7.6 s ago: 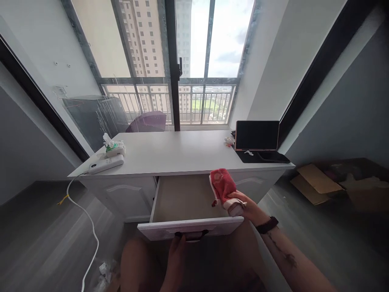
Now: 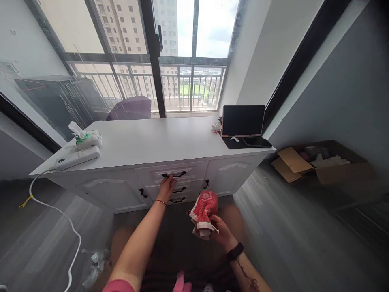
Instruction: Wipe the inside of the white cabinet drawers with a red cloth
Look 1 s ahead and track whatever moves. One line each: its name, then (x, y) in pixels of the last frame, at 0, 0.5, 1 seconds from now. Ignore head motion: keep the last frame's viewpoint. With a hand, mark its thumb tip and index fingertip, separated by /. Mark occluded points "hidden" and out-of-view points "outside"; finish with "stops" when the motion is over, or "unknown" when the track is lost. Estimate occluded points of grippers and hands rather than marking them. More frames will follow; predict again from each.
red cloth with cream trim: (205, 213) (196, 215) (188, 221)
right hand: (206, 216)/(204, 216) (199, 227)/(194, 211) (191, 229)/(186, 210)

